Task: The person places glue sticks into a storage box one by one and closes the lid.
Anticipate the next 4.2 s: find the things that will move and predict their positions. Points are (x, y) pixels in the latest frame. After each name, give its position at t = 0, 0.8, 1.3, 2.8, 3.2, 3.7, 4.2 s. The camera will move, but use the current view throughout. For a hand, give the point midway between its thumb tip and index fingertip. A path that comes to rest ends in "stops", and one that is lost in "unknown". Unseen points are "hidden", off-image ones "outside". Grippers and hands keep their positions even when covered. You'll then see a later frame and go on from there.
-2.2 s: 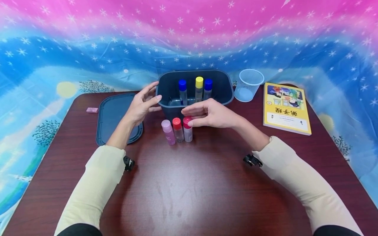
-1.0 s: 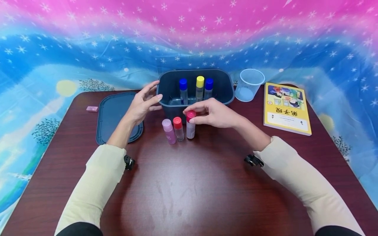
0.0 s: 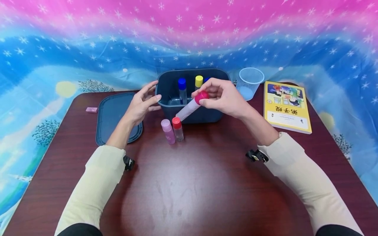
glue stick with magenta cap: (191, 107) (198, 85) (193, 91) (191, 94) stops
right hand: (201, 97) (206, 74) (193, 81) (189, 90) (190, 88) (191, 83) (190, 79)

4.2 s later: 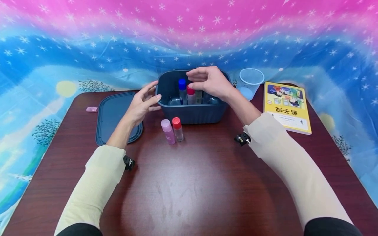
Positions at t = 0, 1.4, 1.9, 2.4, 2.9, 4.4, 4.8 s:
clear glue stick with red cap: (178, 130) (178, 130) (178, 130) (178, 130) (179, 129) (181, 106) (183, 102)
right hand: (190, 80) (180, 105) (176, 117) (174, 121) (175, 122) (190, 96) (192, 91)

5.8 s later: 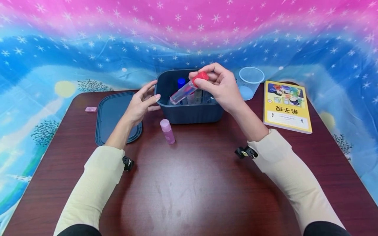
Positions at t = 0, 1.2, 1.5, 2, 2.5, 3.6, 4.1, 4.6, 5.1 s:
clear glue stick with red cap: (188, 88) (181, 93) (177, 93) (176, 95) stops
right hand: (199, 77) (176, 86) (172, 88) (170, 91) (170, 94) (169, 86) (167, 93) (166, 108) (160, 122)

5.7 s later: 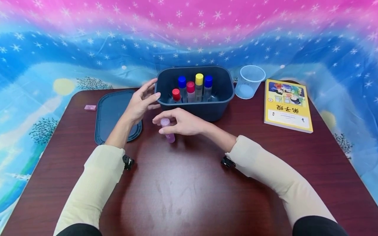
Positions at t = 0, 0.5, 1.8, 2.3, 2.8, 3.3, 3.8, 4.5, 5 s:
pink glue stick: (168, 130) (169, 130) (167, 114) (174, 102) (181, 91) (191, 83) (199, 83) (203, 90) (201, 92)
right hand: (158, 127) (161, 126) (169, 105) (178, 93) (189, 80) (201, 70) (208, 71) (202, 81) (197, 91)

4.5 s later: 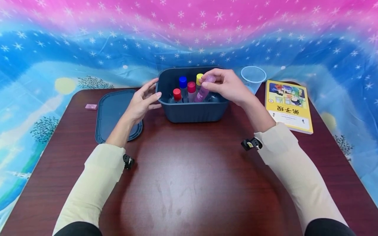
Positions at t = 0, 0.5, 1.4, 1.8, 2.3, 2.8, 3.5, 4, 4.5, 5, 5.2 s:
left hand: (161, 85) (160, 84) (161, 85) (160, 85) (161, 85) (160, 85) (141, 80) (123, 85) (106, 93) (102, 106) (101, 109)
right hand: (204, 81) (198, 92) (199, 97) (200, 96) (205, 90) (213, 82) (228, 76) (238, 79) (238, 80) (235, 82) (235, 82)

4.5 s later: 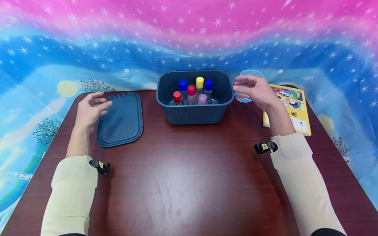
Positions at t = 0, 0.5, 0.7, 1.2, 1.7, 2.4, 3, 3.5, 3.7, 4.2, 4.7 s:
dark blue box lid: (120, 119) (120, 119) (120, 119) (120, 119) (124, 117) (126, 114) (125, 105) (124, 94) (123, 93) (122, 79) (134, 62)
left hand: (108, 95) (104, 108) (103, 111) (98, 116) (101, 113) (103, 107) (101, 100) (96, 91) (94, 88) (92, 78) (108, 71)
right hand: (236, 83) (233, 85) (234, 85) (234, 85) (234, 85) (234, 84) (233, 84) (234, 84) (235, 82) (228, 77) (202, 75)

